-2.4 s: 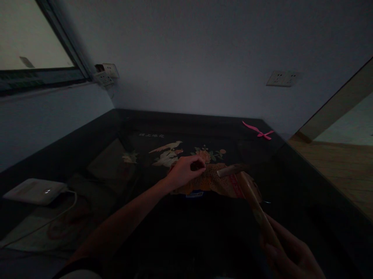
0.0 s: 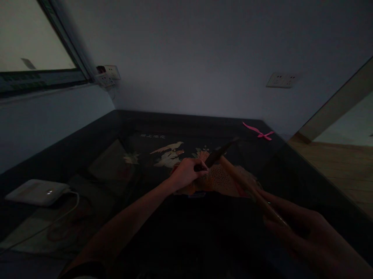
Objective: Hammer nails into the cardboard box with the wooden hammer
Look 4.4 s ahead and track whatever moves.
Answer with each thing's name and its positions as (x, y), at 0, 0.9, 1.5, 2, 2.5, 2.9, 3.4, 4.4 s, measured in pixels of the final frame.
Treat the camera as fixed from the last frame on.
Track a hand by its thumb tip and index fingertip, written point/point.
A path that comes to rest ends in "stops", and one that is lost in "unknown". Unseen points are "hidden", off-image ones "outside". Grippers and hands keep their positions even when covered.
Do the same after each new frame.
wooden-handled hammer: (241, 181) (239, 183) (240, 182) (240, 182) (237, 187) (236, 186) (239, 184) (234, 181)
right hand: (260, 218)/(249, 192) (257, 217)/(247, 193) (258, 216)/(249, 193) (258, 219)/(247, 192) (256, 219)/(246, 194) (255, 220)/(243, 196) (256, 218)/(246, 193) (250, 211)/(241, 189)

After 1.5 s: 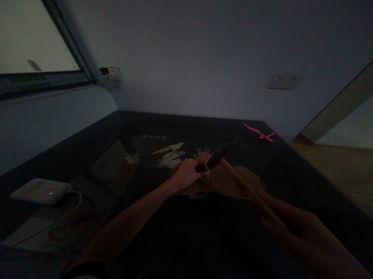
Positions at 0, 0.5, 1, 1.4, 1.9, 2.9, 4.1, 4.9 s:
right hand: (259, 217)/(250, 194) (259, 220)/(249, 193) (257, 220)/(247, 195) (256, 221)/(244, 197) (258, 220)/(248, 195) (252, 212)/(242, 190) (257, 214)/(247, 189) (256, 218)/(244, 192)

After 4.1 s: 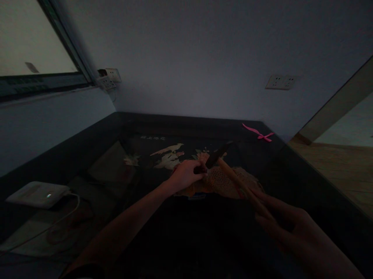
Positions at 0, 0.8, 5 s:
wooden-handled hammer: (238, 182) (235, 185) (367, 267)
blue box with brown cardboard top and nails: (212, 183) (212, 184) (234, 172)
left hand: (206, 175)/(207, 173) (205, 175)/(206, 171) (221, 184)/(217, 172)
right hand: (255, 216)/(246, 190) (254, 219)/(242, 193) outside/(356, 273)

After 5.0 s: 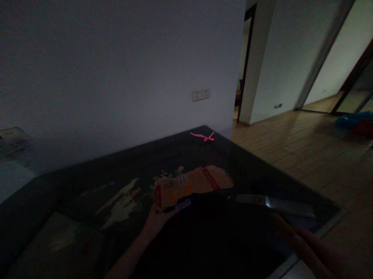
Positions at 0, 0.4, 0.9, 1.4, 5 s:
wooden-handled hammer: (283, 221) (250, 238) (207, 212) (206, 197) (211, 193)
blue box with brown cardboard top and nails: (185, 188) (202, 167) stops
left hand: (177, 208)/(172, 195) (198, 184)/(189, 170) (175, 211)/(175, 198) (182, 236)/(184, 210) (173, 227)/(178, 226)
right hand: (289, 239)/(281, 231) (259, 245)/(257, 237) (210, 216)/(211, 209) (205, 198)/(207, 193) (133, 249)/(130, 251)

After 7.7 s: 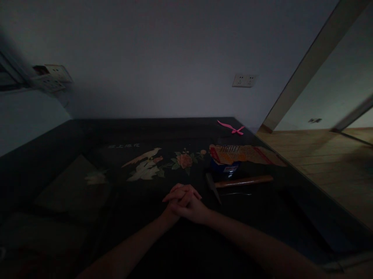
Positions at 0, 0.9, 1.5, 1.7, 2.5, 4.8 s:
left hand: (194, 195)/(195, 199) (196, 211)/(203, 212) (198, 215)/(202, 211) (198, 216)/(204, 213) (197, 215)/(204, 211) (196, 213)/(204, 212)
right hand: (171, 208)/(162, 205) (171, 230)/(163, 222) (172, 232)/(163, 223) stops

